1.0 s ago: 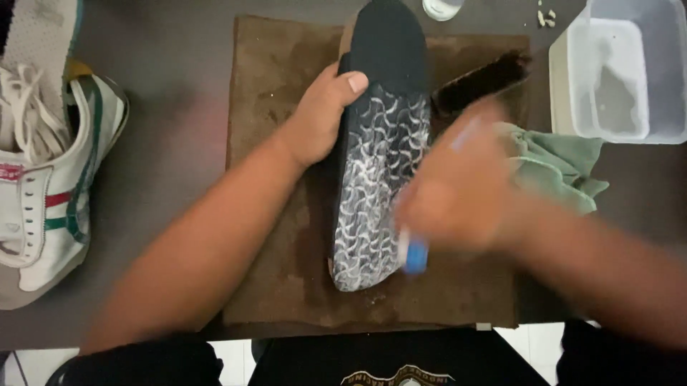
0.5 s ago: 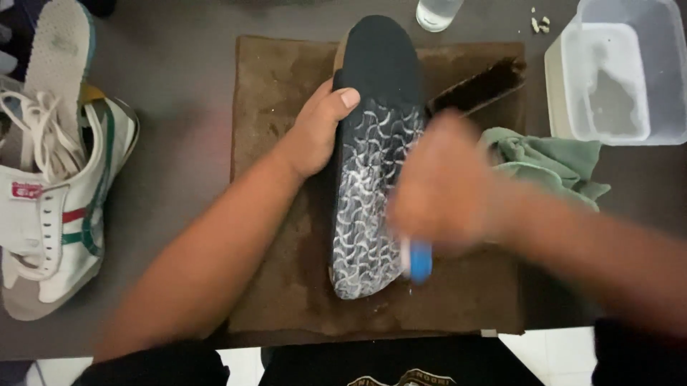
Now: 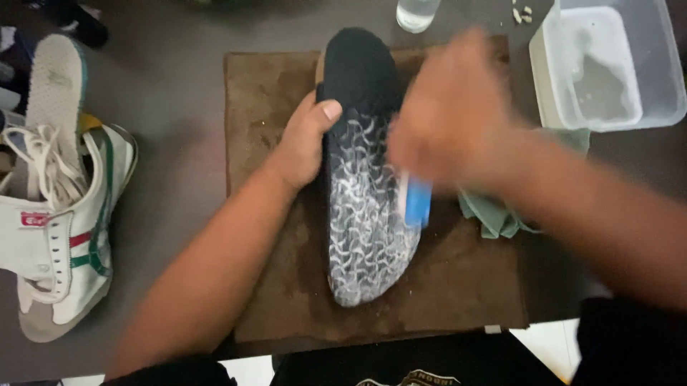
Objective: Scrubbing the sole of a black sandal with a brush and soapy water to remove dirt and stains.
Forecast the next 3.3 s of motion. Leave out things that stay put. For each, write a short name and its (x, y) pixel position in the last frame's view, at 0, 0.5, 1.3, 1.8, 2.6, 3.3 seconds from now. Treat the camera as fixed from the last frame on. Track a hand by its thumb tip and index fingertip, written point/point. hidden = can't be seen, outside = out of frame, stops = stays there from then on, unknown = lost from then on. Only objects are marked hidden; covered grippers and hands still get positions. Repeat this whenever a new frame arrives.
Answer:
black sandal with patterned sole: (368, 168) (363, 170) (370, 167) (359, 182) (365, 177) (370, 183)
blue scrub brush with white bristles: (416, 195) (405, 223) (417, 153) (396, 236) (377, 142) (353, 177)
left hand: (338, 105)/(359, 100) (342, 108)/(368, 102) (345, 108)/(367, 102) (351, 109)/(367, 109) (352, 100)/(369, 113) (358, 107)/(358, 124)
right hand: (390, 125)/(428, 146) (367, 160)/(397, 177) (397, 98)/(426, 119) (354, 167)/(389, 172) (347, 72)/(380, 98) (347, 86)/(376, 108)

